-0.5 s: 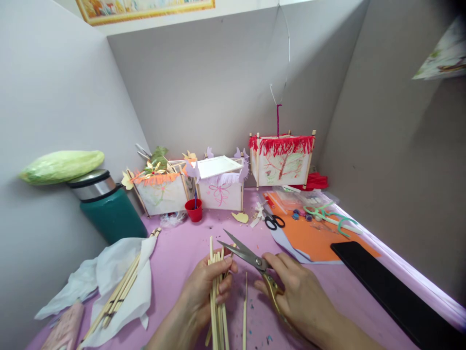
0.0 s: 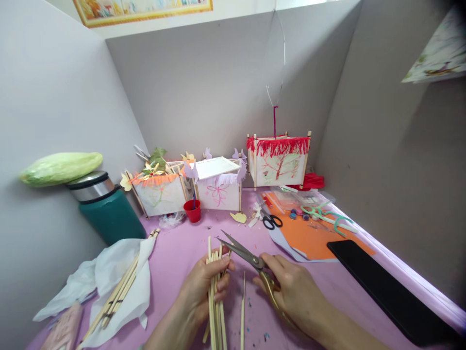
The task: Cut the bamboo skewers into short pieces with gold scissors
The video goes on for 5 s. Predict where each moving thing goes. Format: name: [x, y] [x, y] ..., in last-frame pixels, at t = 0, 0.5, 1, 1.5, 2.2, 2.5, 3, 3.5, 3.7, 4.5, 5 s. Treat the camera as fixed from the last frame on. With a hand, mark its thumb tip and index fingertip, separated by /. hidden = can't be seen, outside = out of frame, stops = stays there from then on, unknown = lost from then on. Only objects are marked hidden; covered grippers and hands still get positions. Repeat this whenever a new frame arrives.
bundle of bamboo skewers: [216, 296] [216, 295] [214, 295] [215, 294] [212, 295] [212, 295] [212, 294] [213, 296] [212, 295] [210, 285] [212, 293]
left hand: [232, 261]/[228, 263] [232, 262]/[228, 262] [230, 259]/[228, 259] [231, 261]/[230, 263] [231, 260]/[231, 253] [229, 258]/[229, 262] [231, 259]/[230, 262] [228, 255]/[229, 263] [228, 257]/[229, 259] [225, 250]/[223, 252] [229, 255]/[225, 265]
right hand: [262, 278]/[261, 270] [257, 281]/[261, 265] [257, 281]/[258, 261] [257, 283]/[259, 264] [260, 275]/[260, 270] [257, 278]/[258, 255] [259, 276]/[262, 269] [257, 282]/[260, 262] [257, 280]/[262, 271] [258, 285]/[259, 273] [259, 284]/[258, 262]

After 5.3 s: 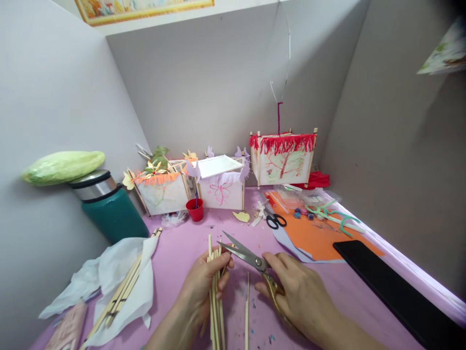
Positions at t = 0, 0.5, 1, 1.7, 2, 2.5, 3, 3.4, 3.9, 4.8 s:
left hand: [235, 255]/[228, 266] [234, 256]/[233, 261] [234, 253]/[231, 263] [232, 253]/[229, 259] [231, 252]/[232, 261] [231, 252]/[228, 259] [228, 253]/[228, 256] [230, 255]/[230, 263] stops
right hand: [263, 283]/[263, 264] [261, 281]/[265, 273] [261, 289]/[263, 269] [264, 277]/[264, 275] [261, 285]/[269, 288] [266, 276]/[264, 264] [261, 284]/[262, 261] [263, 283]/[262, 265] [271, 277]/[265, 268] [263, 282]/[263, 267]

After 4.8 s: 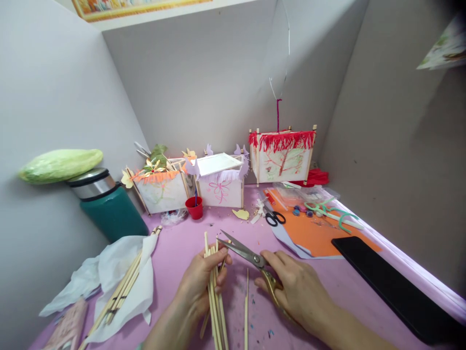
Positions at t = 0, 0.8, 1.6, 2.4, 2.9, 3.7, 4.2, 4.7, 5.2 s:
gold-handled scissors: [260, 262] [259, 260] [267, 246] [314, 227] [277, 258] [262, 260] [262, 261] stops
bundle of bamboo skewers: [214, 292] [213, 292] [216, 294] [213, 294] [214, 291] [212, 291] [211, 291] [205, 291] [202, 291]
trimmed bamboo skewer: hidden hidden [220, 286] [261, 249] [240, 261] [217, 293] [211, 297] [206, 297] [204, 298]
left hand: [229, 251]/[228, 259] [227, 249]/[227, 258] [235, 256]/[236, 253] [232, 250]/[235, 260] [219, 243]/[221, 239] [227, 245]/[230, 242] [229, 247]/[227, 262] [228, 248]/[227, 249] [227, 248]/[226, 253]
right hand: [262, 279]/[262, 264] [261, 278]/[261, 260] [264, 262]/[266, 256] [293, 235]/[294, 231] [265, 276]/[262, 270] [263, 274]/[259, 262] [262, 275]/[259, 258] [263, 274]/[263, 273] [258, 284]/[259, 266]

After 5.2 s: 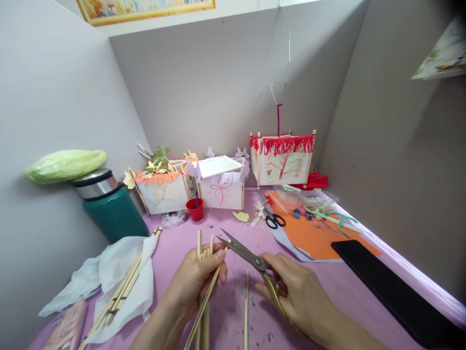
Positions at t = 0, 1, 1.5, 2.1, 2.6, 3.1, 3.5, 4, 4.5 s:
left hand: [229, 249]/[227, 254] [229, 250]/[226, 267] [230, 251]/[226, 264] [231, 251]/[231, 247] [232, 252]/[226, 262] [231, 252]/[229, 254] [230, 252]/[231, 247] [227, 253]/[227, 250] [226, 258]/[228, 254]
right hand: [259, 286]/[259, 268] [262, 283]/[262, 271] [273, 279]/[265, 275] [266, 275]/[266, 270] [270, 279]/[264, 271] [279, 284]/[269, 280] [268, 276]/[271, 279] [269, 278]/[268, 277] [263, 282]/[268, 278]

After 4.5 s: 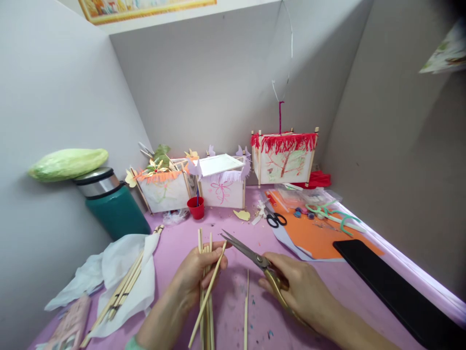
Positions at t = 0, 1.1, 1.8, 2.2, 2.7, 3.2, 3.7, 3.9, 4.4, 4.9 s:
gold-handled scissors: [263, 262] [262, 264] [264, 262] [264, 264] [266, 257] [269, 254] [273, 264] [288, 289] [286, 252] [271, 248]
bundle of bamboo skewers: [206, 291] [205, 290] [207, 289] [206, 290] [205, 295] [215, 307] [202, 302] [186, 296] [212, 301] [202, 280]
trimmed bamboo skewer: [208, 294] [201, 293] [208, 293] [207, 294] [211, 302] [226, 316] [213, 317] [197, 310] [218, 310] [237, 311]
pointed bamboo skewer: [246, 311] [246, 311] [246, 311] [246, 311] [246, 311] [246, 311] [221, 305] [203, 299] [230, 308] [277, 321]
left hand: [225, 256]/[228, 252] [222, 257]/[225, 252] [229, 251]/[227, 248] [230, 253]/[227, 248] [233, 262]/[233, 258] [246, 285]/[240, 286] [231, 289]/[225, 291] [218, 272]/[206, 276] [235, 286]/[230, 285] [222, 242]/[219, 251]
right hand: [263, 281]/[267, 277] [266, 278]/[270, 281] [267, 280]/[265, 264] [268, 277]/[268, 273] [267, 272]/[271, 270] [269, 266]/[271, 264] [285, 282]/[288, 282] [307, 312]/[309, 300] [290, 271]/[296, 269] [268, 267]/[271, 260]

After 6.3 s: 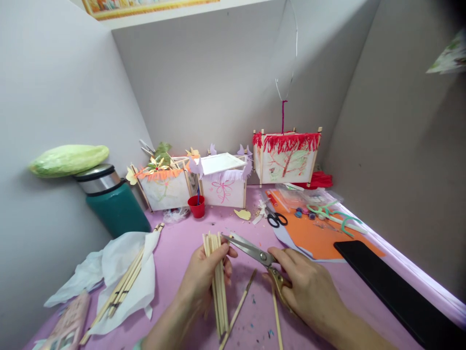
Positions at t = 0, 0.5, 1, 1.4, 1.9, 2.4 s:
gold-handled scissors: [267, 259] [262, 263] [263, 262] [261, 262] [261, 262] [281, 252]
left hand: [231, 243]/[233, 255] [236, 252]/[237, 263] [233, 249]/[236, 260] [236, 252]/[236, 264] [235, 249]/[234, 258] [222, 244]/[225, 242]
right hand: [280, 271]/[268, 255] [265, 284]/[264, 263] [269, 272]/[265, 267] [264, 281]/[263, 261] [267, 272]/[265, 270] [291, 264]/[284, 250]

